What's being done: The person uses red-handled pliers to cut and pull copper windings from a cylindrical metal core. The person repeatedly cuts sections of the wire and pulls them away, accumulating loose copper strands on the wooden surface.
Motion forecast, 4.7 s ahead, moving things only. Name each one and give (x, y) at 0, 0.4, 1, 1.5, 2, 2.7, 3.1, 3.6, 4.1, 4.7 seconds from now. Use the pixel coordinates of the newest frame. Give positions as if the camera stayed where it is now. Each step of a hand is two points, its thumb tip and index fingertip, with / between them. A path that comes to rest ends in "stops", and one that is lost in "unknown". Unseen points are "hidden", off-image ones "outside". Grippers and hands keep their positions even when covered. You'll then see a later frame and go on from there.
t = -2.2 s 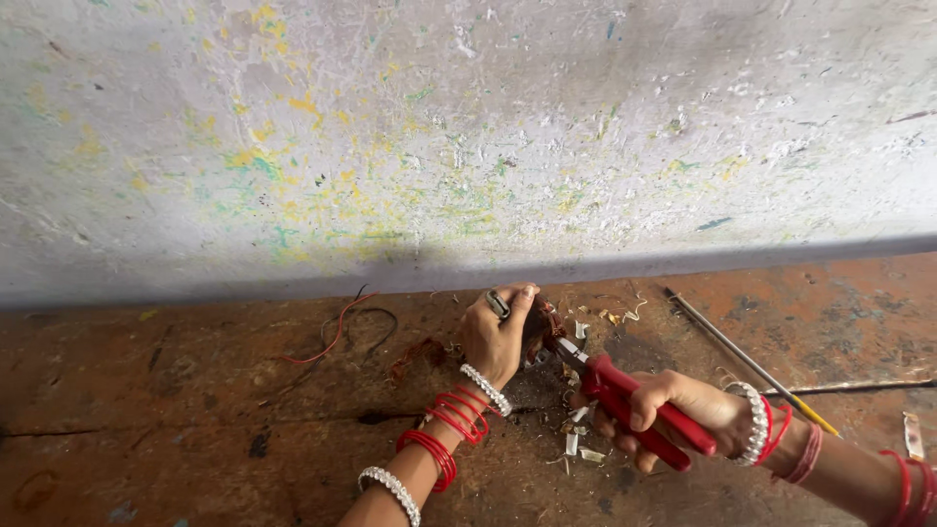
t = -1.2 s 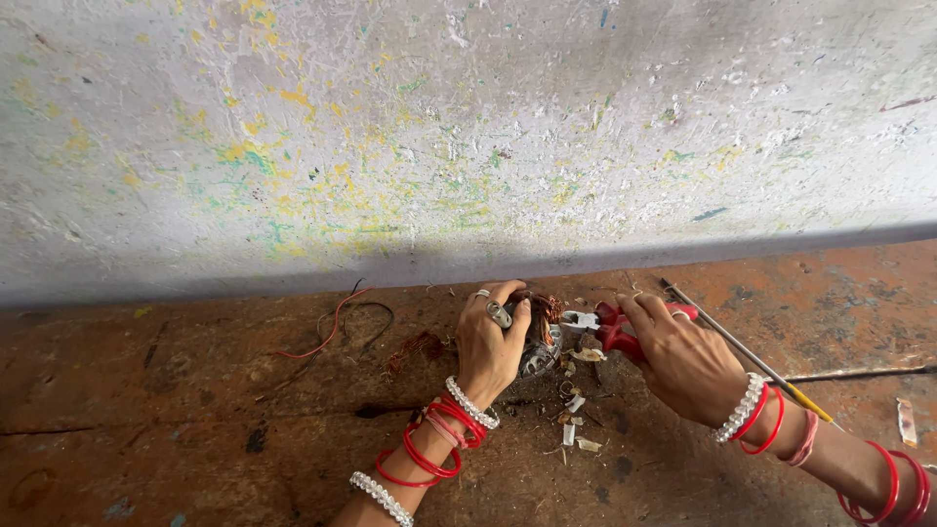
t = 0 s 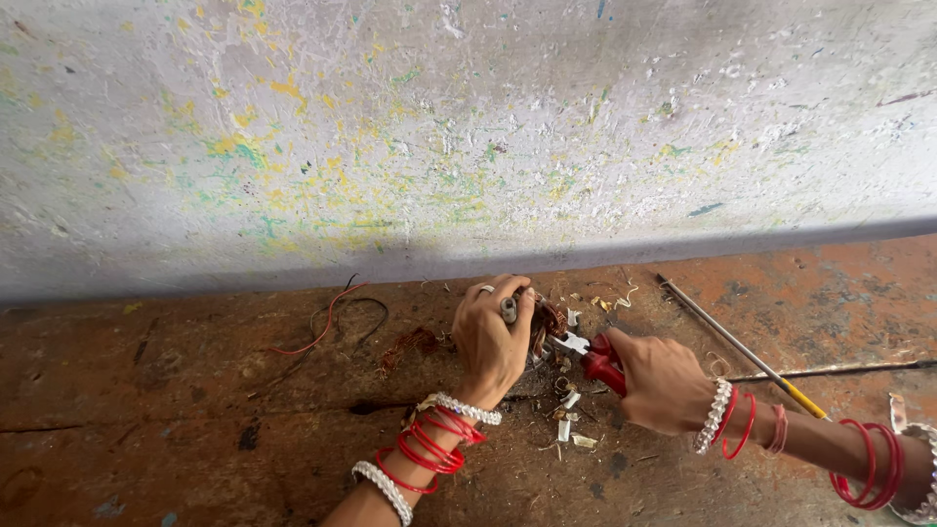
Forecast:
red-handled pliers: (603, 363) (610, 399) (650, 349) (655, 337) (664, 316) stops
metal motor core with shaft and copper windings: (533, 328) (521, 333) (526, 331) (519, 334) (517, 351) (522, 346) (529, 344) (529, 347) (523, 342) (522, 336)
left hand: (528, 292)/(523, 287) (513, 305)/(528, 290) (512, 303)/(520, 290) (504, 304)/(510, 288) (514, 311)/(516, 292) (516, 310)/(520, 292) (514, 315)/(520, 300) (513, 316)/(519, 295) (511, 308)/(513, 286) (511, 308)/(515, 286)
right hand: (635, 389)/(612, 364) (650, 411)/(587, 401) (655, 371)/(655, 351) (553, 339)/(530, 307) (558, 340)/(528, 326) (563, 347)/(547, 324) (574, 312)/(560, 300) (579, 308)/(562, 272) (551, 334)/(560, 272) (569, 311)/(560, 261)

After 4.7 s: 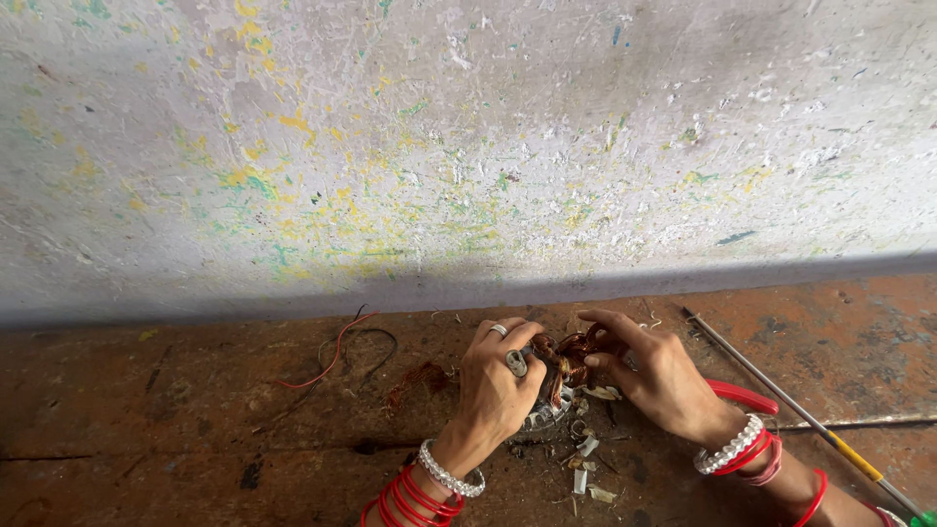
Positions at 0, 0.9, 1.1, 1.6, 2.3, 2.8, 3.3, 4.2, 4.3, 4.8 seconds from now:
metal motor core with shaft and copper windings: (540, 386) (549, 392) (545, 392) (550, 394) (550, 394) (554, 396) (541, 388) (399, 322) (417, 323) (517, 384)
left hand: (528, 355)/(534, 330) (532, 358)/(537, 337) (540, 359)/(537, 331) (543, 361)/(548, 334) (543, 359)/(543, 335) (549, 365)/(544, 334) (526, 345)/(528, 335) (358, 286)/(365, 276) (380, 287)/(389, 281) (514, 338)/(512, 336)
right hand: (593, 363)/(584, 307) (651, 318)/(637, 306) (606, 379)/(573, 357) (599, 377)/(580, 364) (580, 364)/(594, 308) (605, 378)/(600, 325) (641, 345)/(642, 294) (421, 501)/(382, 470) (470, 468)/(423, 450) (802, 515)/(785, 484)

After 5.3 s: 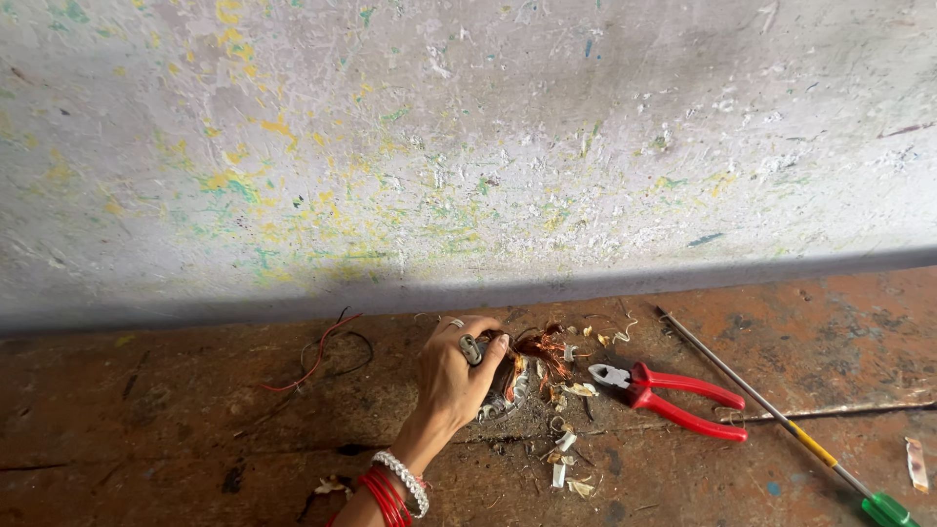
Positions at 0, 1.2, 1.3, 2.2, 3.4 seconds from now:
right hand: (755, 494)/(751, 445) (562, 334)/(560, 304) (535, 345)/(536, 313) (590, 322)/(541, 316) (679, 388)/(682, 368)

